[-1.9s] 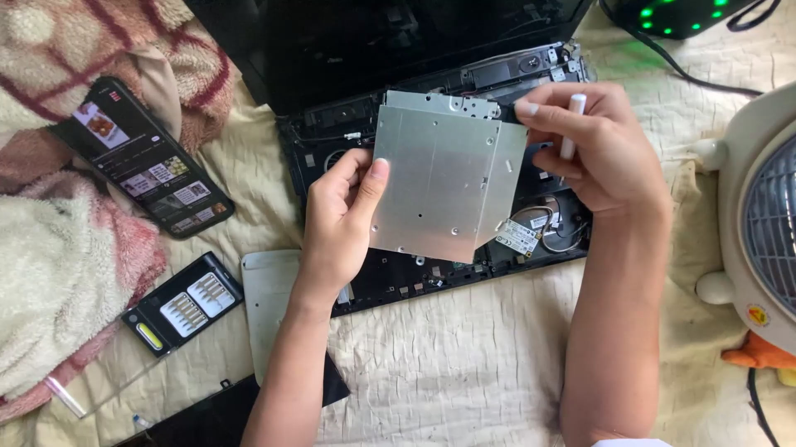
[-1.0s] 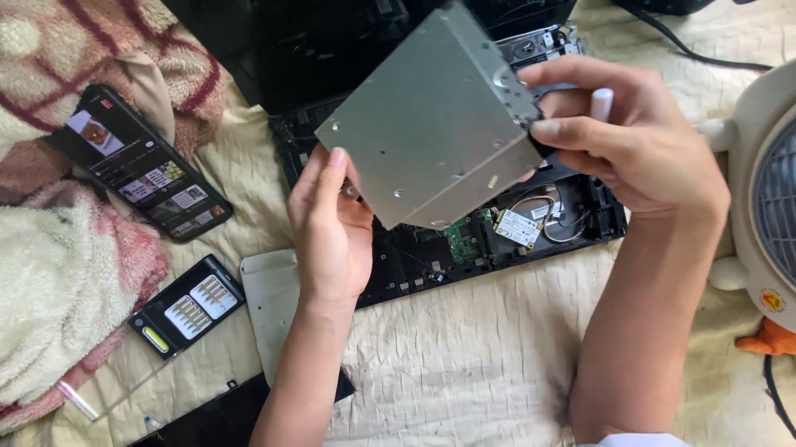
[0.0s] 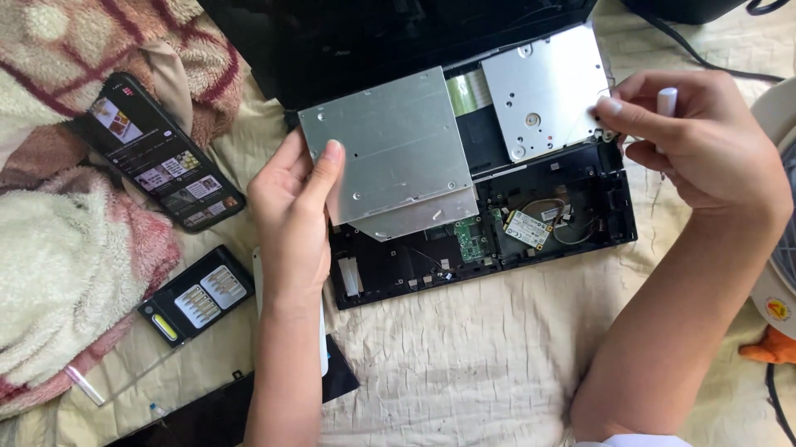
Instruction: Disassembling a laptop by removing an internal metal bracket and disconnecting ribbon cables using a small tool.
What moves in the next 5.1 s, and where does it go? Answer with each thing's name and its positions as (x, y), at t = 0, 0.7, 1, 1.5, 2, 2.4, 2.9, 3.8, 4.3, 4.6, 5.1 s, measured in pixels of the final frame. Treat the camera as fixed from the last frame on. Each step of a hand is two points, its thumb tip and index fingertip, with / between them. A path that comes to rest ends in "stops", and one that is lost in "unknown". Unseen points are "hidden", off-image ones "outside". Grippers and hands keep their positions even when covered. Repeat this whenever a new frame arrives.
perforated metal cover plate: (547, 93) (516, 107) stops
small white screwdriver: (665, 119) (625, 109) (636, 95) (554, 127) (534, 139) (534, 136) (535, 135) (499, 154) hidden hidden hidden
left hand: (337, 146)/(330, 112) (362, 154)/(304, 120) (428, 173)/(404, 112) (459, 189)/(436, 125) (460, 187)/(437, 123) (460, 187)/(436, 123) (460, 186)/(437, 122) (443, 189)/(429, 135) (439, 184)/(429, 130) stops
right hand: (595, 106)/(610, 121) (578, 108)/(594, 112) (601, 69)/(595, 100) (518, 134)/(526, 140) (515, 138)/(512, 147) (515, 133)/(512, 145) (517, 133)/(513, 144) (488, 172)/(492, 155) (513, 151)/(504, 162) (515, 150)/(514, 167) (528, 163)/(510, 164)

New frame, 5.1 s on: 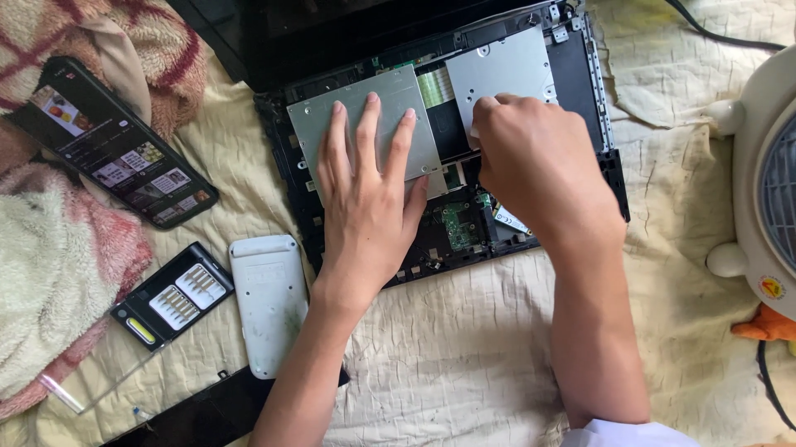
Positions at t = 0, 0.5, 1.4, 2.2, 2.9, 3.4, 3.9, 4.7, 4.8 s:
perforated metal cover plate: (501, 84) (501, 84) (501, 84) (501, 84) (496, 85) (497, 70) (446, 76) (437, 114) (436, 114)
small white screwdriver: hidden hidden (575, 9) (587, 66) (562, 70) (538, 74) (521, 94) (487, 131) (486, 126)
left hand: (420, 173)/(408, 112) (423, 173)/(409, 111) (428, 171)/(409, 110) (426, 171)/(408, 112) (423, 173)/(407, 114) (431, 180)/(403, 114) (419, 181)/(384, 130) (414, 208)/(410, 183) (407, 208)/(408, 184)
right hand: (516, 146)/(497, 147) (518, 157)/(502, 147) (566, 10)/(563, 9) (517, 93)/(559, 89) (445, 108)/(528, 38) (448, 103)/(522, 31) (486, 49)/(418, 27) (469, 18)/outside (466, 31)/(389, 8)

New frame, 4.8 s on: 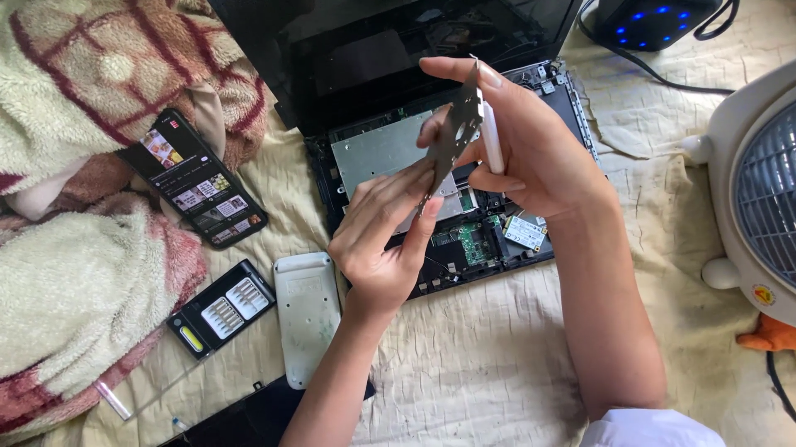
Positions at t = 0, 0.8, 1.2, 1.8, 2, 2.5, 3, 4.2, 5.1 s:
perforated metal cover plate: (456, 130) (443, 163) (465, 167) (424, 142) (431, 177) (413, 213) (386, 149) (448, 134) (459, 141)
small white screwdriver: (493, 140) (538, 131) (564, 122) (550, 116) (554, 105) (519, 134) (516, 130) (570, 100) (567, 116)
left hand: (437, 199)/(437, 181) (384, 205)/(388, 172) (424, 204)/(421, 183) (377, 169)/(387, 208) (373, 172)/(379, 186) (396, 174)/(407, 191) (384, 182)/(409, 225) (426, 182)/(438, 200) (438, 182)/(444, 201)
right hand: (476, 74)/(420, 65) (476, 125)/(450, 91) (513, 115)/(472, 51) (496, 110)/(489, 12) (495, 106)/(493, 15) (450, 175)/(453, 153) (446, 155)/(446, 116) (500, 103)/(509, 60) (495, 134)/(500, 107)

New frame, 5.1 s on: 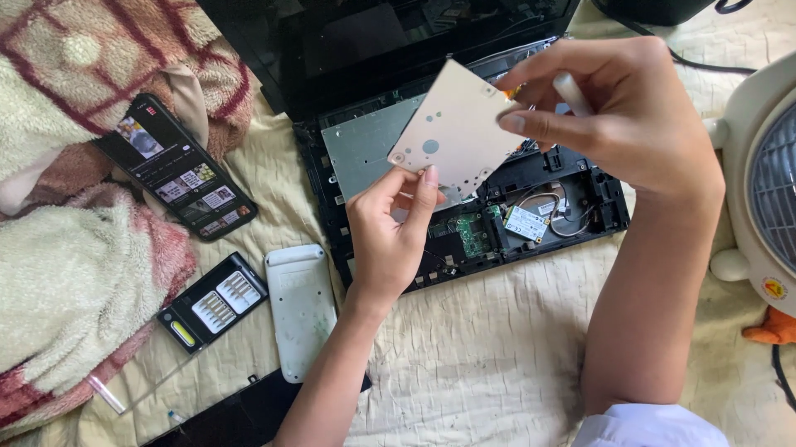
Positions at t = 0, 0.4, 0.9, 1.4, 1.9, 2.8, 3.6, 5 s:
perforated metal cover plate: (458, 129) (489, 126) hidden hidden hidden hidden hidden hidden
small white screwdriver: (577, 102) (587, 114) (683, 76) (758, 47) (711, 58) (682, 69) (656, 80) (524, 124)
left hand: (434, 176)/(441, 196) (428, 172)/(441, 175) (436, 176)/(446, 174) (445, 181)/(448, 170) (445, 184)/(441, 158) (445, 186)/(439, 158) (450, 185)/(445, 165) (474, 194)/(477, 143)
right hand: (496, 123)/(503, 92) (518, 143)/(549, 154) (762, 56)/(745, 60) (792, 12)/outside outside (663, 26)/(692, 0) (639, 24)/(626, 29) (511, 126)/(510, 140)

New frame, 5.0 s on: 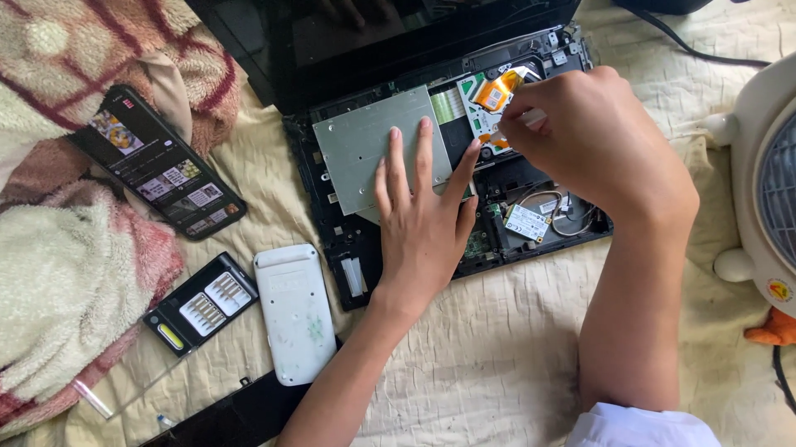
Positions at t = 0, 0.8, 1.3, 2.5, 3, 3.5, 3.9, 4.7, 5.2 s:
small white screwdriver: (529, 119) (518, 119) (513, 114) (523, 128) (522, 122) (533, 113) (520, 110) (513, 107) (515, 104)
right hand: (515, 122)/(512, 136) (488, 122)/(511, 130) (498, 116)/(500, 114) (509, 137)/(495, 109) (501, 129)/(500, 100) (511, 117)/(506, 96) (510, 115)/(500, 101) (500, 108)/(494, 107) (500, 105)/(504, 115)

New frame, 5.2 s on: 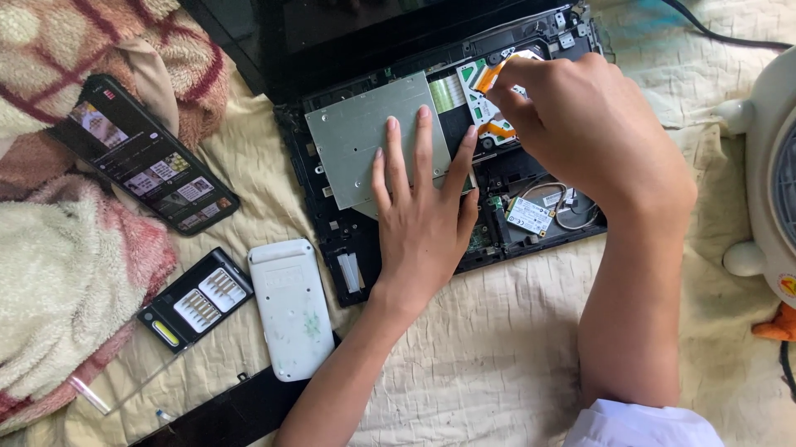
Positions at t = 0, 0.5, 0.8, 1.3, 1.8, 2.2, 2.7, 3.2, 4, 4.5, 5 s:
small white screwdriver: (517, 92) (522, 109) (511, 99) (521, 100) (522, 100) (554, 84) (542, 83) (546, 89) (535, 86) (538, 84) (540, 81)
right hand: (501, 93)/(505, 104) (523, 116)/(498, 81) (517, 100)/(496, 80) (507, 99)/(498, 87) (513, 101)/(500, 84) (530, 87)/(522, 75) (525, 77)/(529, 101) (530, 95)/(515, 75) (531, 77)/(528, 99) (535, 81)/(550, 116) (537, 79)/(557, 116)

